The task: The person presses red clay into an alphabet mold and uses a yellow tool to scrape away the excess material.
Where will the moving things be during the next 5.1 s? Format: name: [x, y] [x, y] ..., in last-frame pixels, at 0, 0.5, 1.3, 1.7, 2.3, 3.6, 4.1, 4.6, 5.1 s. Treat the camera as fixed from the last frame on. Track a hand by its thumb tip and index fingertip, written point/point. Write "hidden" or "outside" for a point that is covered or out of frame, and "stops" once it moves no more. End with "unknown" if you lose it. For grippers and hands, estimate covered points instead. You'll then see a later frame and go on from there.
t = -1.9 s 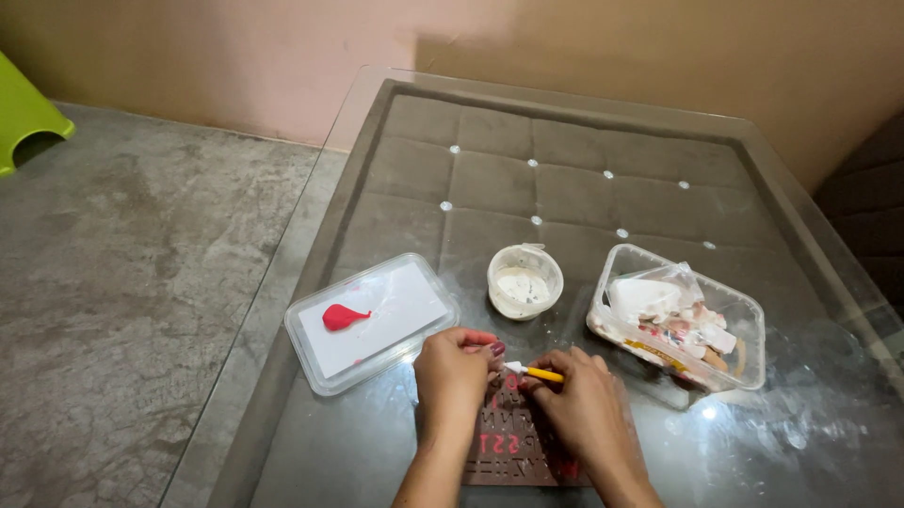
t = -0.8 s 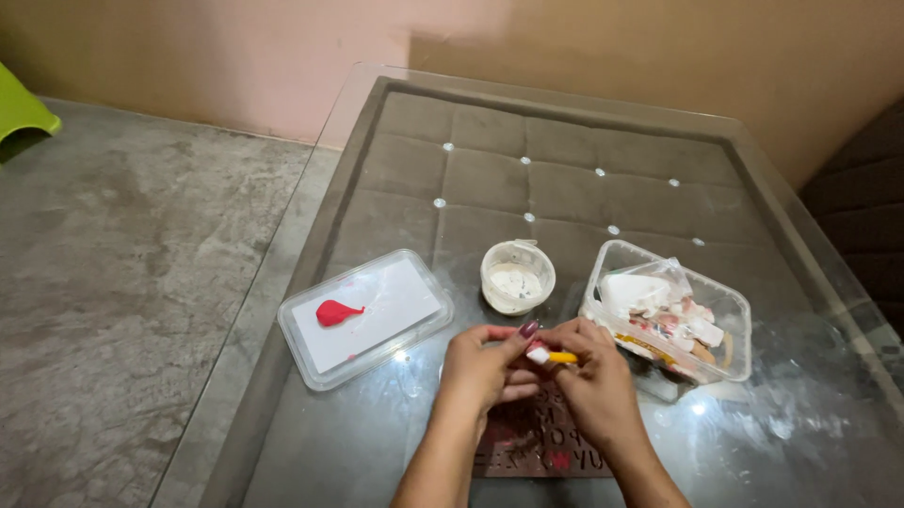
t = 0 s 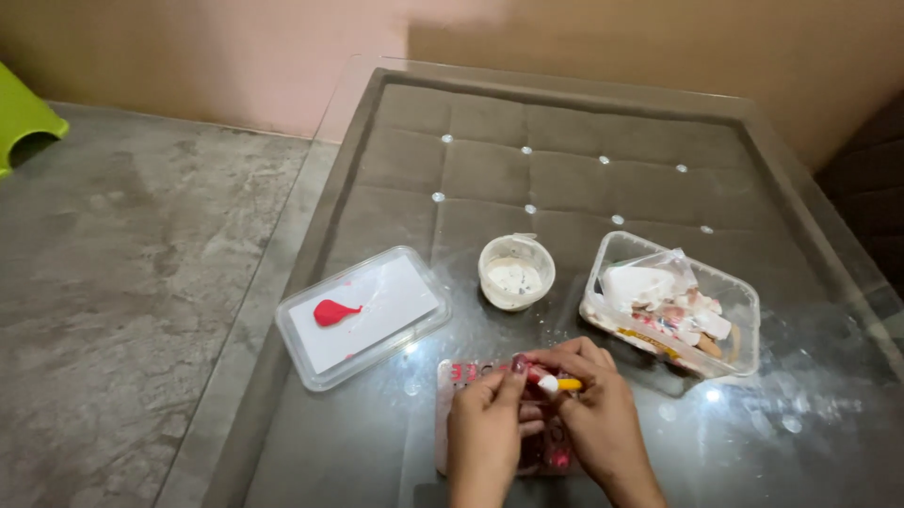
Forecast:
yellow modeling tool with white tip: [568, 384] [587, 387] [631, 370] [647, 369] [639, 361] [647, 355] [614, 362] [588, 373] [560, 383]
brown silicone alphabet mold: [535, 419] [535, 419] [535, 419] [535, 419] [535, 419] [535, 419] [533, 419] [529, 402] [533, 386]
small piece of red clay: hidden hidden [576, 345] [593, 344] [586, 342] [591, 344] [571, 364] [553, 378] [527, 395]
left hand: [522, 371]/[540, 378] [526, 356]/[537, 364] [502, 337]/[510, 343] [488, 336]/[496, 343] [487, 329]/[496, 340] [501, 347]/[497, 352] [493, 434]/[487, 402] [492, 416]/[491, 373] [483, 400]/[487, 368]
right hand: [543, 388]/[528, 360] [543, 376]/[534, 353] [586, 349]/[578, 344] [600, 345]/[594, 350] [593, 344]/[578, 337] [604, 343]/[590, 333] [576, 365]/[560, 348] [558, 382]/[539, 368] [531, 393]/[529, 390]

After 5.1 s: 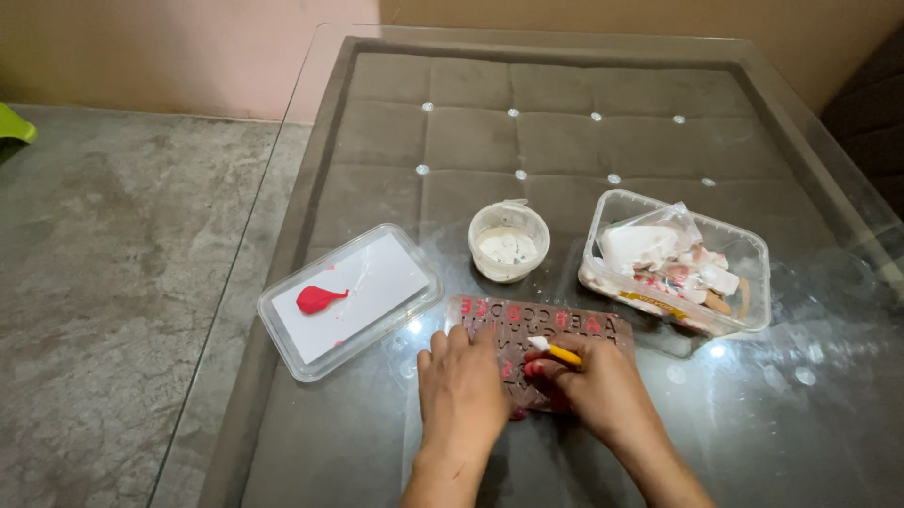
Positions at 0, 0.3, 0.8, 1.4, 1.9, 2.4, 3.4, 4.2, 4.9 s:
yellow modeling tool with white tip: [565, 354] [547, 365] [570, 347] [576, 351] [563, 372] [559, 381] [554, 369] [560, 377] [557, 376]
left hand: [485, 376]/[487, 344] [489, 349]/[477, 347] [515, 360]/[475, 340] [520, 368]/[477, 333] [521, 356]/[467, 331] [483, 378]/[468, 346] [474, 366]/[469, 348] stops
right hand: [535, 366]/[532, 363] [526, 377]/[536, 363] [536, 361]/[568, 342] [573, 352]/[576, 359] [565, 378]/[557, 359] [553, 393]/[557, 372] [557, 372]/[558, 357] [552, 386]/[558, 365] [553, 387]/[557, 366]

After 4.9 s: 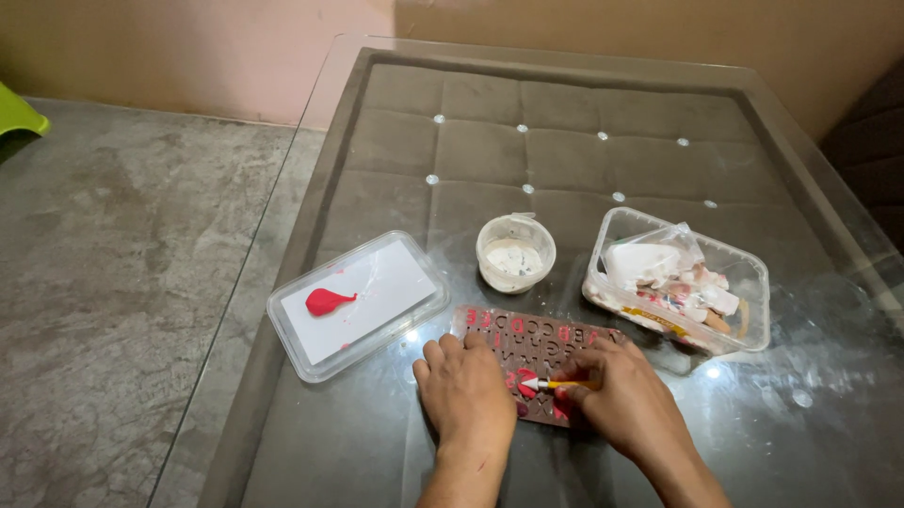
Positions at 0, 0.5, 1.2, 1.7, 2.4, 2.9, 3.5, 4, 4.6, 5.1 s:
yellow modeling tool with white tip: [562, 384] [559, 387] [560, 388] [560, 396] [560, 377] [555, 355] [549, 363] [544, 358] [580, 334] [561, 342]
small piece of red clay: [527, 384] [527, 384] [527, 384] [527, 384] [525, 376] [525, 373] [533, 370] [528, 368] [553, 337] [548, 346]
left hand: [482, 376]/[475, 354] [481, 374]/[476, 355] [480, 373]/[475, 356] [479, 374]/[474, 356] [479, 381]/[469, 356] [481, 377]/[469, 357] [488, 385]/[470, 359] [483, 382]/[470, 360] [514, 343]/[481, 335] [503, 335]/[509, 329]
right hand: [558, 394]/[562, 374] [557, 396]/[561, 378] [557, 394]/[567, 386] [559, 406]/[564, 392] [559, 380]/[565, 375] [536, 371]/[552, 350] [543, 389]/[545, 359] [535, 372]/[542, 353] [565, 343]/[558, 339] [558, 356]/[544, 332]

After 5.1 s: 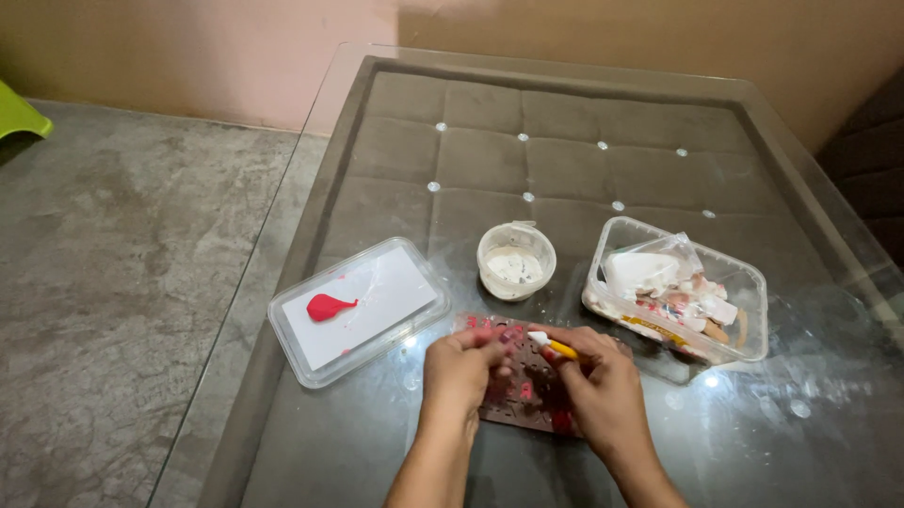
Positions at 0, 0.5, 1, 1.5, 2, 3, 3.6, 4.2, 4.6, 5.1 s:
yellow modeling tool with white tip: [562, 349] [553, 363] [573, 344] [637, 324] [663, 320] [636, 331] [642, 331] [636, 328] [647, 325] [666, 309]
small piece of red clay: [549, 353] [568, 346] [588, 339] [607, 332] [620, 319] [592, 325] [608, 326] [599, 329] [610, 324] [622, 312]
left hand: [505, 341]/[511, 335] [506, 341]/[510, 328] [538, 334]/[543, 341] [506, 303]/[526, 323] [482, 273]/[503, 271] [544, 315]/[543, 315] [545, 313]/[541, 313] [545, 312]/[541, 312] [540, 310]/[539, 310] [555, 298]/[556, 295]
right hand: [558, 363]/[545, 338] [541, 377]/[548, 352] [556, 363]/[545, 333] [617, 331]/[602, 315] [640, 327]/[624, 303] [610, 331]/[595, 317] [615, 326]/[606, 325] [609, 332]/[597, 317] [621, 322]/[606, 330] [629, 314]/[621, 298]

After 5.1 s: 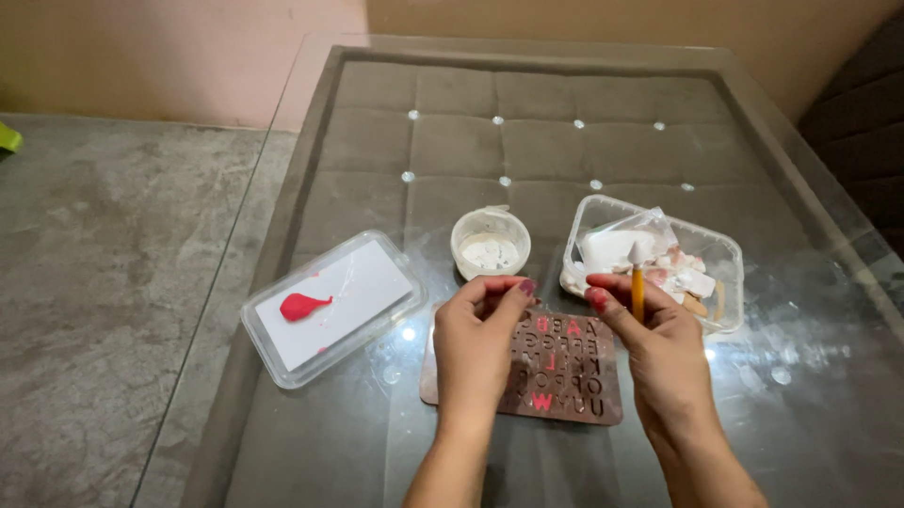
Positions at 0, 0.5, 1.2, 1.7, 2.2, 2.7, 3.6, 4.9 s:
yellow modeling tool with white tip: [637, 291] [740, 185] [722, 185] [656, 229] [470, 244] [342, 314] [658, 262] [598, 341]
teardrop-shaped lump of red clay: [299, 306] [299, 306] [299, 306] [299, 306] [299, 306] [307, 318] hidden [482, 349]
small piece of red clay: [593, 296] [696, 183] [653, 210] [620, 245] [441, 254] hidden hidden hidden
left hand: [521, 286]/[525, 283] [494, 225]/[518, 185] [440, 244]/[470, 214] [414, 226]/[447, 198] [314, 312]/[268, 283] [312, 329]/[289, 321] [431, 332]/[411, 335] [481, 350]/[483, 354]
right hand: [600, 298]/[592, 281] [706, 177]/[682, 197] [660, 212]/[650, 201] [627, 245]/[634, 256] [444, 270]/[439, 251] [327, 342]/[316, 293] [636, 268]/[653, 269] [594, 353]/[607, 328]

